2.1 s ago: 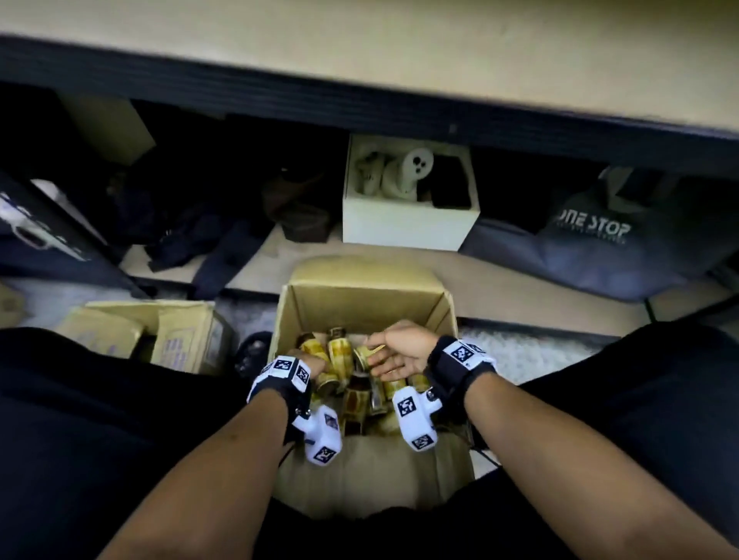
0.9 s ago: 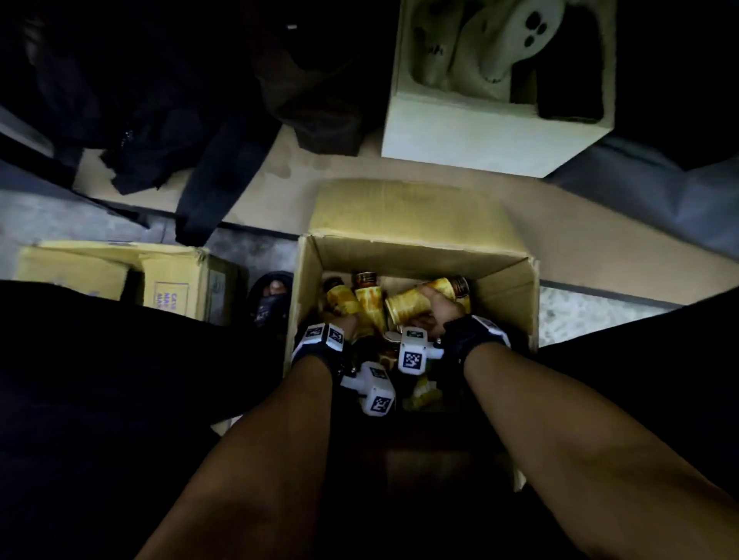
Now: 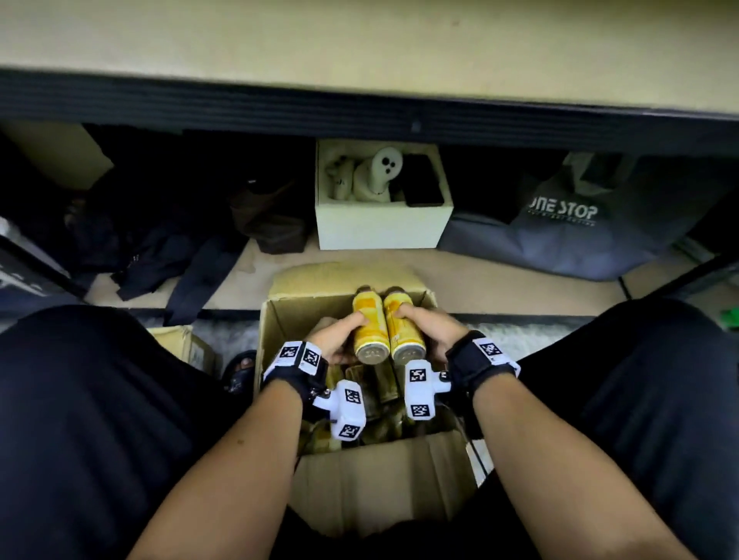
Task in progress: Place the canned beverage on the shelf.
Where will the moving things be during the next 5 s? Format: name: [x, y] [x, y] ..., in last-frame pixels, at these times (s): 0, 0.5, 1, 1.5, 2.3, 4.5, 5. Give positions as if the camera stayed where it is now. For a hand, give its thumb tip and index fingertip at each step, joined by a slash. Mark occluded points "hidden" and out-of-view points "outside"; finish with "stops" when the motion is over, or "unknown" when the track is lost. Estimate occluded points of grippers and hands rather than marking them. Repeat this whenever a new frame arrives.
yellow bottle-shaped can: [369, 327] [414, 182] [427, 9] outside outside hidden hidden
yellow bottle-shaped can: [403, 327] [474, 188] outside outside outside hidden hidden
left hand: [369, 319]/[366, 327] [437, 209]/[425, 172] outside outside outside unknown
right hand: [388, 315]/[394, 320] [467, 209]/[465, 180] outside outside outside [371, 350]/[371, 353] [343, 390]/[343, 384]

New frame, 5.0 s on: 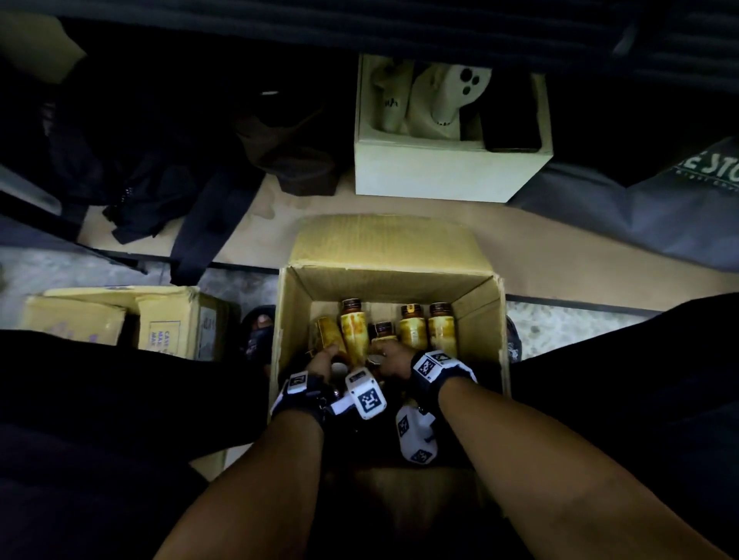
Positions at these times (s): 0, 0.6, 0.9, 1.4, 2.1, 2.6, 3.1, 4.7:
yellow bottle-shaped can: [329, 341] [363, 316] [411, 278] outside outside outside outside outside
yellow bottle-shaped can: hidden [414, 348] [457, 305] hidden hidden outside outside outside
left hand: [343, 344]/[353, 366] [385, 323]/[352, 325] [444, 296]/[413, 271] unknown
right hand: [372, 370]/[371, 358] [398, 353]/[409, 327] [443, 311]/[457, 270] unknown

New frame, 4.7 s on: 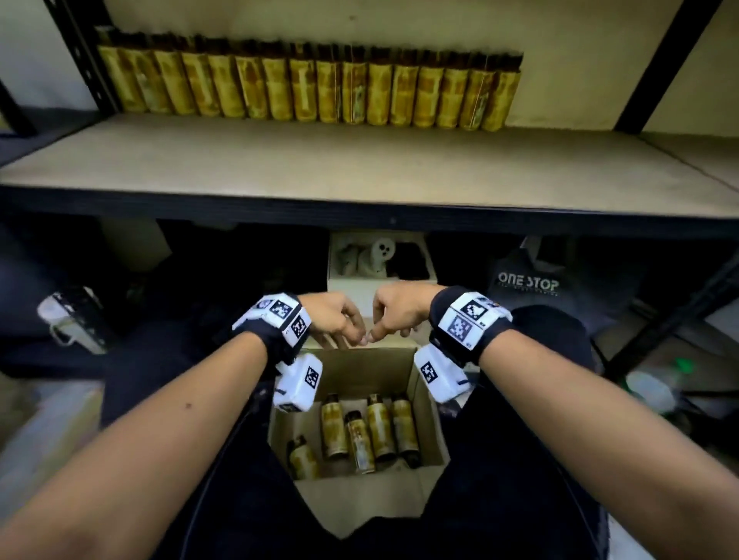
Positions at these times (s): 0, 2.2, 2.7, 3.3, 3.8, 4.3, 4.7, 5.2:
yellow bottle-shaped can: [303, 460] [328, 444] [344, 394] [447, 226] [517, 126] [528, 124] [538, 107] [527, 93]
yellow bottle-shaped can: [400, 464] [380, 469] [371, 386] [491, 233] [555, 140] [564, 131] [567, 114] [549, 97]
left hand: [363, 344]/[363, 339] [337, 421]/[334, 444] [359, 384]/[355, 396] [464, 245]/[459, 215] [542, 134]/[526, 103] [548, 115]/[530, 89] [561, 100]/[535, 81] [538, 83]/[520, 63]
right hand: [367, 341]/[383, 330] [380, 452]/[380, 465] [362, 373]/[357, 387] [467, 253]/[475, 227] [522, 159]/[551, 127] [539, 126]/[564, 110] [553, 109]/[577, 95] [547, 86]/[559, 79]

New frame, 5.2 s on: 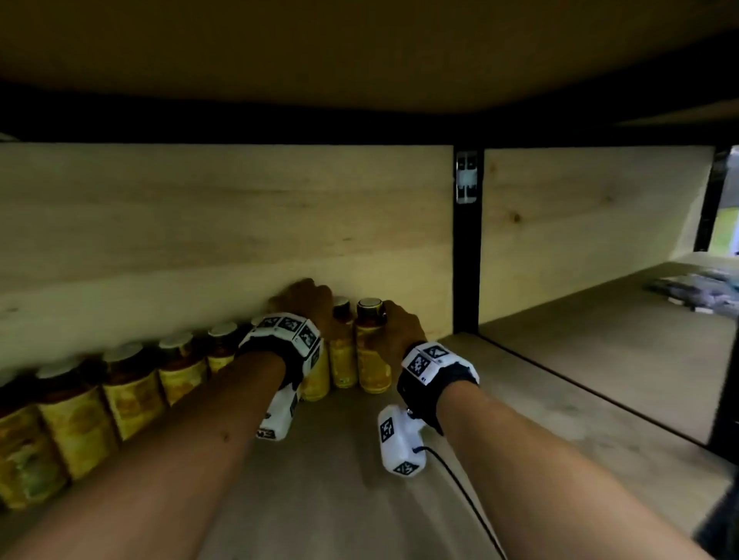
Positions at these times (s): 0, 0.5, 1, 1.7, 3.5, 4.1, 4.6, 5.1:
yellow bottle-shaped can: outside outside outside outside outside outside hidden [423, 512]
yellow bottle-shaped can: outside outside outside outside outside outside hidden [492, 447]
left hand: [351, 328]/[321, 306] [349, 333]/[329, 304] [229, 541]/[231, 508] unknown
right hand: [364, 333]/[374, 316] [362, 334]/[384, 309] [293, 535]/[286, 494] unknown

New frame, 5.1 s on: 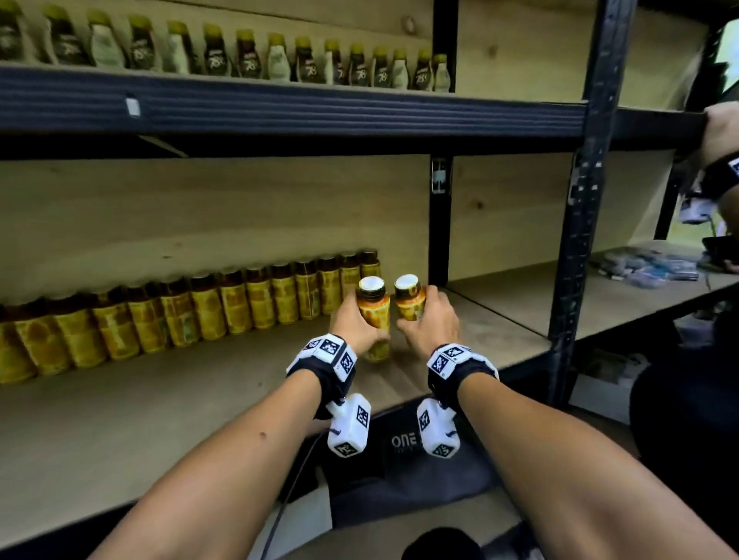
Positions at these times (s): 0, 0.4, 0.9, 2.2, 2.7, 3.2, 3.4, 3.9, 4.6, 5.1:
yellow bottle-shaped can: [373, 318] [393, 302] [397, 249] [388, 268] stops
yellow bottle-shaped can: [409, 305] [418, 303] [415, 281] [407, 266] stops
yellow bottle-shaped can: outside outside outside outside outside outside outside outside outside [315, 549]
left hand: [392, 335]/[369, 297] [404, 313]/[389, 269] [408, 246]/[394, 231] [343, 337]/[339, 331] outside outside outside outside outside outside/[283, 542]
right hand: [397, 322]/[421, 299] [407, 310]/[425, 293] [411, 286]/[421, 272] [348, 337]/[354, 327] outside outside outside outside outside [293, 555]/[326, 509]

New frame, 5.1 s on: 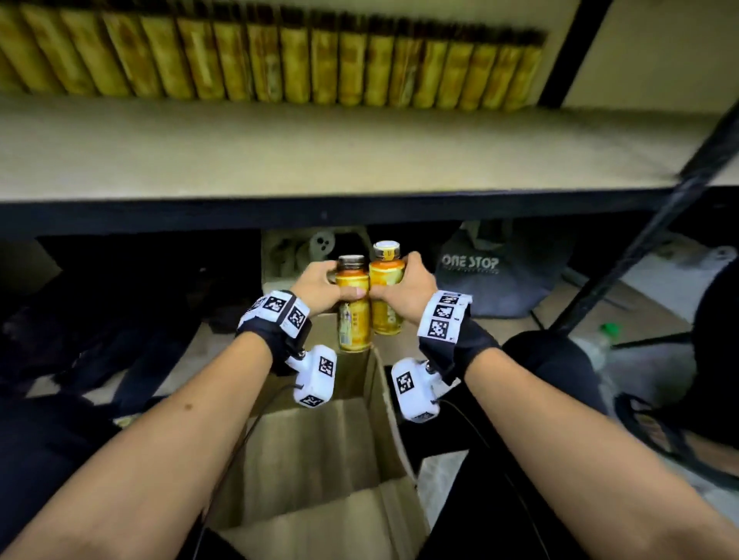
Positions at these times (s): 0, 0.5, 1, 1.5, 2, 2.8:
yellow bottle-shaped can: [352, 304] [575, 90] [541, 113] [556, 91] [549, 78] [559, 54]
yellow bottle-shaped can: [387, 289] [710, 1] [597, 108] [584, 99] [576, 78] [582, 56]
left hand: [362, 298]/[358, 280] [610, 76]/[590, 39] [570, 105]/[550, 72] [576, 84]/[572, 48] [551, 61]/[548, 35] [537, 65]/[542, 40]
right hand: [368, 288]/[397, 268] [655, 13]/outside [566, 109]/[611, 94] [568, 106]/[603, 80] [571, 71]/[591, 62] [556, 91]/[561, 89]

